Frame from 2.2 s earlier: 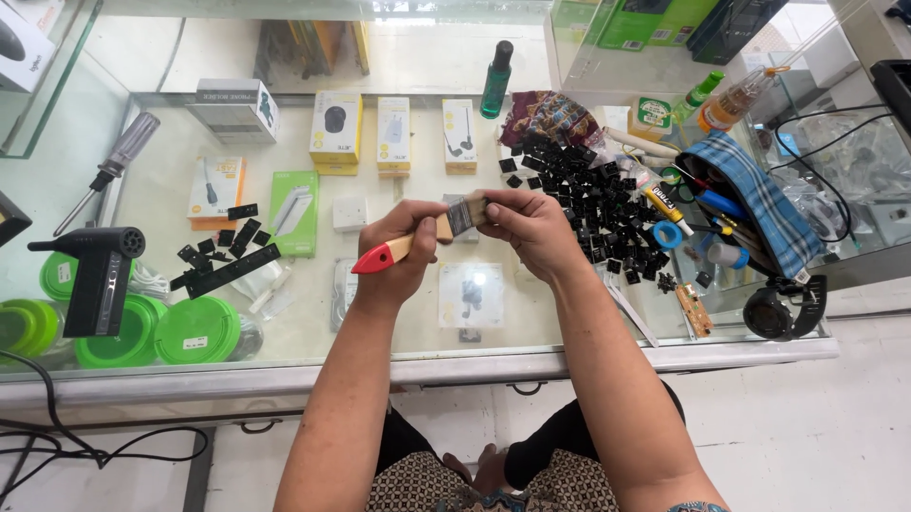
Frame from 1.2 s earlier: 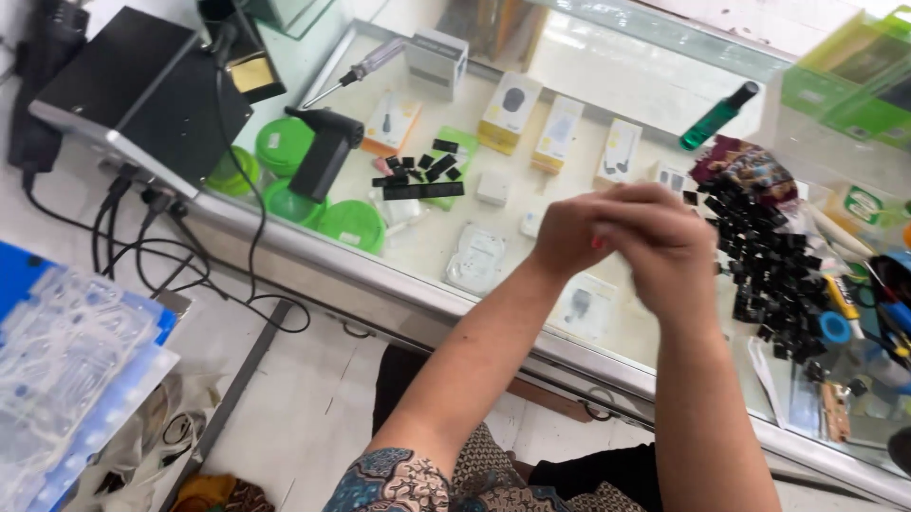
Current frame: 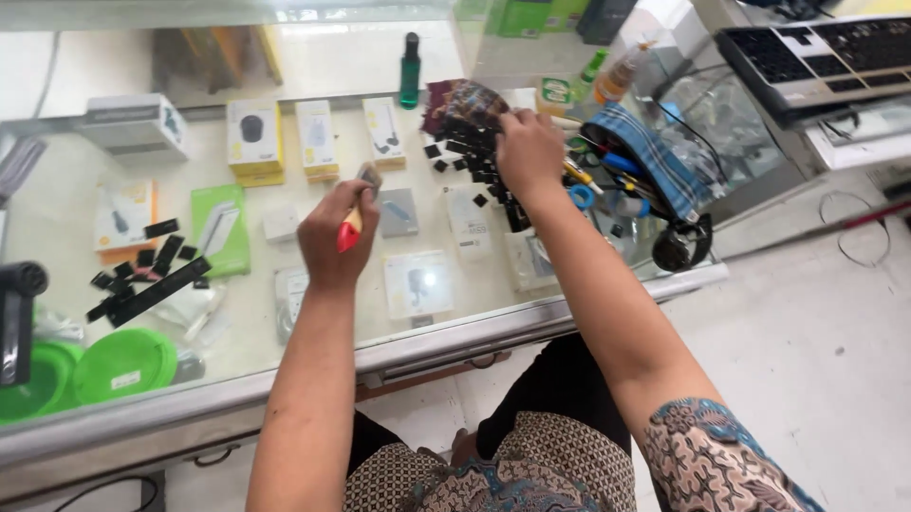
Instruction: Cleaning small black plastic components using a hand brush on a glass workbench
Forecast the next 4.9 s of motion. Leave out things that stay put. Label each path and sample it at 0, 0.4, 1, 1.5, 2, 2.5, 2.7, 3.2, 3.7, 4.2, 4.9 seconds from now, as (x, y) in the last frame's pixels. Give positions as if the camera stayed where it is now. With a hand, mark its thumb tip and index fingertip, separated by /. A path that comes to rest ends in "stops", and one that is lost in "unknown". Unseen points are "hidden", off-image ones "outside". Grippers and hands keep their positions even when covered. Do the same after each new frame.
wooden paintbrush with red tip: (356, 213) (354, 212) (345, 194) (333, 163) (350, 187) (358, 189) (355, 188) (363, 193) (360, 191) (336, 179) (335, 184)
small black keycap: hidden hidden hidden (409, 147) (410, 166) hidden hidden hidden hidden (407, 165) (407, 172)
left hand: (367, 191)/(370, 191) (359, 198)/(367, 195) (357, 184)/(345, 166) (349, 150)/(335, 123) (362, 171)/(367, 150) (363, 169)/(368, 154) (364, 169)/(370, 153) (369, 172)/(374, 157) (365, 171)/(371, 158) (343, 164)/(346, 149) (343, 164)/(352, 152)
right hand: (500, 137)/(501, 124) (500, 124)/(504, 121) (403, 169)/(394, 155) (419, 152)/(409, 132) (415, 168)/(408, 153) (415, 164)/(409, 149) (415, 163)/(410, 149) (414, 165)/(407, 151) (414, 169)/(406, 155) (412, 166)/(405, 152) (415, 169)/(415, 134)

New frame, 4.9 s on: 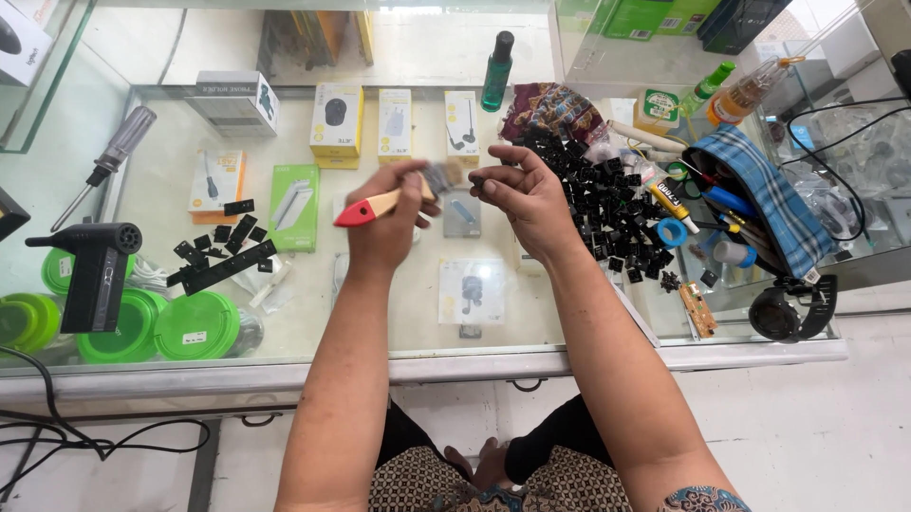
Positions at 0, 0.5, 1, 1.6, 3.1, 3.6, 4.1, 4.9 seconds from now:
wooden paintbrush with red tip: (400, 196) (414, 207) (402, 197) (404, 195) (410, 201) (412, 203) (408, 197) (413, 210)
left hand: (411, 177)/(422, 164) (423, 184)/(437, 172) (415, 176)/(429, 166) (412, 176)/(424, 161) (424, 182)/(435, 166) (423, 183)/(437, 164) (422, 181)/(437, 169) (422, 186)/(439, 177)
right hand: (485, 185)/(492, 147) (480, 189)/(490, 150) (479, 189)/(487, 151) (486, 180)/(480, 163) (485, 178)/(485, 169) (486, 175)/(479, 161) (486, 175)/(483, 172) (480, 182)/(478, 181)

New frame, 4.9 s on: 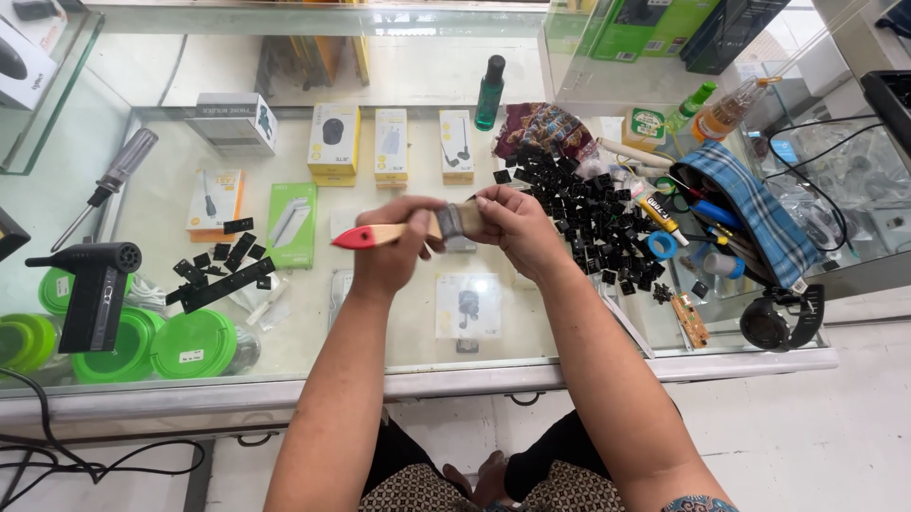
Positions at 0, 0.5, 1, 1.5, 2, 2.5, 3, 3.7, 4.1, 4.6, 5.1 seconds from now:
left hand: (421, 205)/(438, 196) (424, 210)/(439, 203) (435, 221)/(451, 217) (429, 208)/(446, 201) (428, 208)/(444, 199) (431, 209)/(447, 202) (427, 208)/(443, 202) (417, 199)/(433, 189) (427, 201)/(441, 192) (426, 203)/(443, 192) (423, 194)/(432, 182)
right hand: (478, 200)/(476, 199) (474, 207)/(468, 201) (481, 198)/(471, 187) (481, 199)/(474, 183) (480, 205)/(478, 190) (483, 209)/(482, 195) (480, 205)/(478, 193) (482, 201)/(480, 190) (482, 204)/(483, 187) (486, 200)/(479, 184) (486, 204)/(483, 171)

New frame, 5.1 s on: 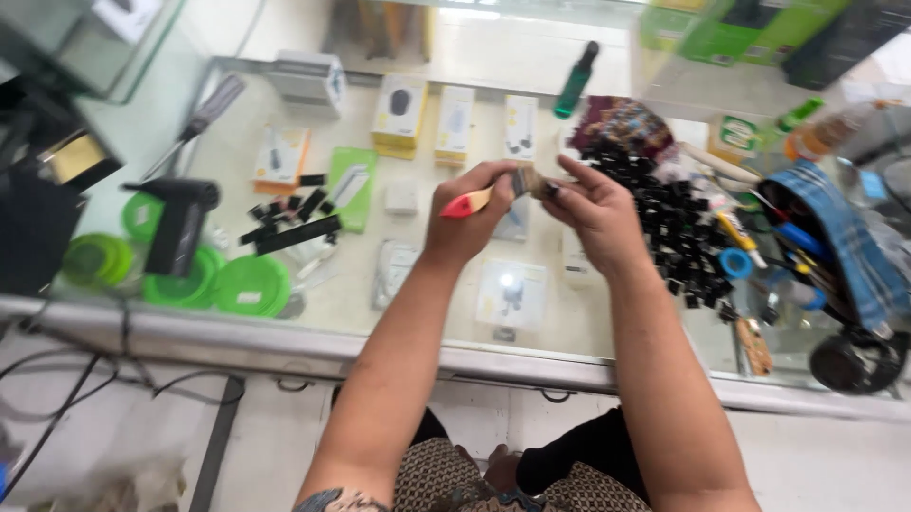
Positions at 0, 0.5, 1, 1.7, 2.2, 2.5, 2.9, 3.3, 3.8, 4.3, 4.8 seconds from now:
wooden paintbrush with red tip: (491, 193) (487, 192) (489, 194) (473, 190) (491, 195) (481, 200) (481, 193) (485, 198) (476, 193) stops
small black keycap: (549, 189) (351, 234) hidden hidden hidden hidden hidden hidden hidden hidden hidden
small black keycap: hidden hidden hidden hidden (588, 168) (539, 196) (531, 198) (536, 201) (531, 199) (532, 197) (540, 199)
left hand: (501, 174)/(512, 163) (506, 173)/(502, 166) (498, 175)/(493, 162) (486, 169)/(491, 171) (508, 181)/(511, 163) (493, 181)/(506, 177) (495, 180)/(509, 174) (492, 179)/(507, 175) (487, 177)/(500, 173) stops
right hand: (556, 194)/(557, 160) (358, 240)/(351, 231) (361, 209)/(340, 189) (629, 197)/(628, 177) (590, 180)/(592, 157) (540, 191)/(540, 174) (539, 198)/(535, 181) (543, 197)/(537, 184) (543, 198)/(535, 187) (539, 201)/(538, 186) (547, 195)/(545, 196)

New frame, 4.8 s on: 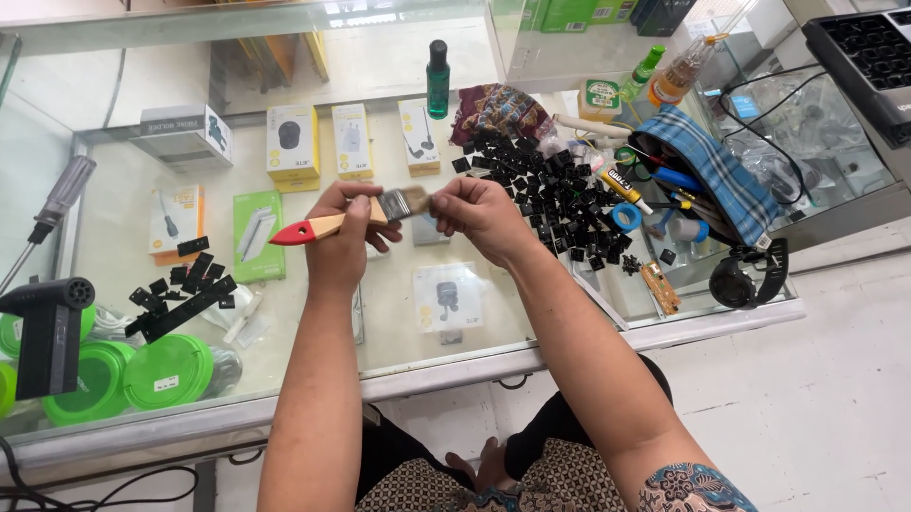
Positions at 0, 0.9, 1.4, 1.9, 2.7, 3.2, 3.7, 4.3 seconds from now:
wooden paintbrush with red tip: (353, 219) (357, 225) (356, 224) (353, 224) (358, 237) (369, 225) (377, 233) (364, 226)
left hand: (359, 199)/(376, 193) (373, 210)/(392, 203) (374, 209)/(391, 201) (370, 211)/(387, 203) (371, 217)/(389, 210) (379, 207)/(396, 201) (389, 215)/(406, 206) (373, 209)/(390, 200)
right hand: (436, 200)/(436, 201) (437, 198)/(441, 207) (432, 204)/(438, 211) (431, 204)/(436, 212) (443, 193)/(439, 194) (443, 198)/(433, 182) stops

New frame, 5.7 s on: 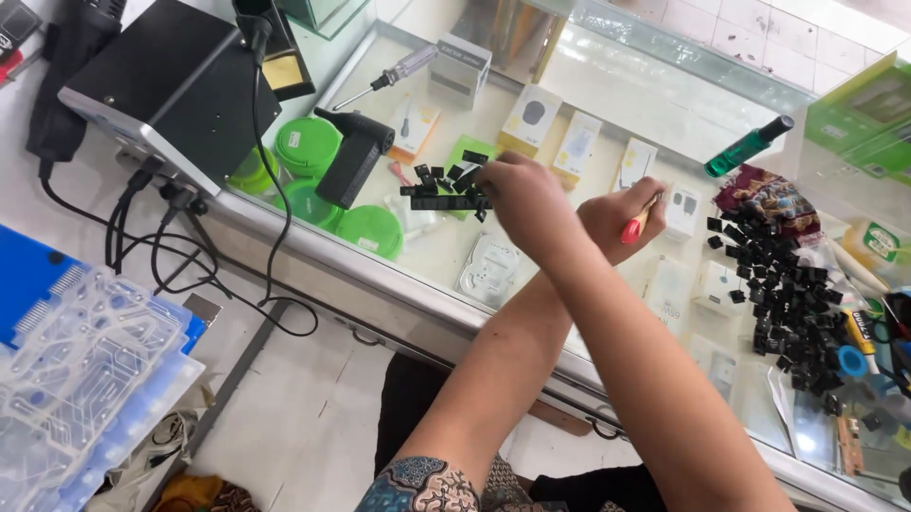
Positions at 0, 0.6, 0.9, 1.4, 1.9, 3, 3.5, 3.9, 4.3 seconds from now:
wooden paintbrush with red tip: (642, 216) (610, 227) (620, 214) (629, 212) (631, 214) stops
black wristwatch: outside outside outside (808, 433) (640, 351) (716, 397) (703, 398) (704, 396) (681, 377)
left hand: (665, 202)/(665, 191) (632, 222)/(640, 201) (636, 201)/(642, 192) (643, 202)/(646, 196) (648, 203)/(650, 201) (649, 206)/(650, 206) stops
right hand: (488, 187)/(479, 183) (648, 317)/(662, 282) outside (823, 460)/(850, 436) (646, 385)/(669, 357) (711, 421)/(742, 390) (679, 429)/(745, 391) (688, 431)/(733, 423) (723, 378)/(705, 363)

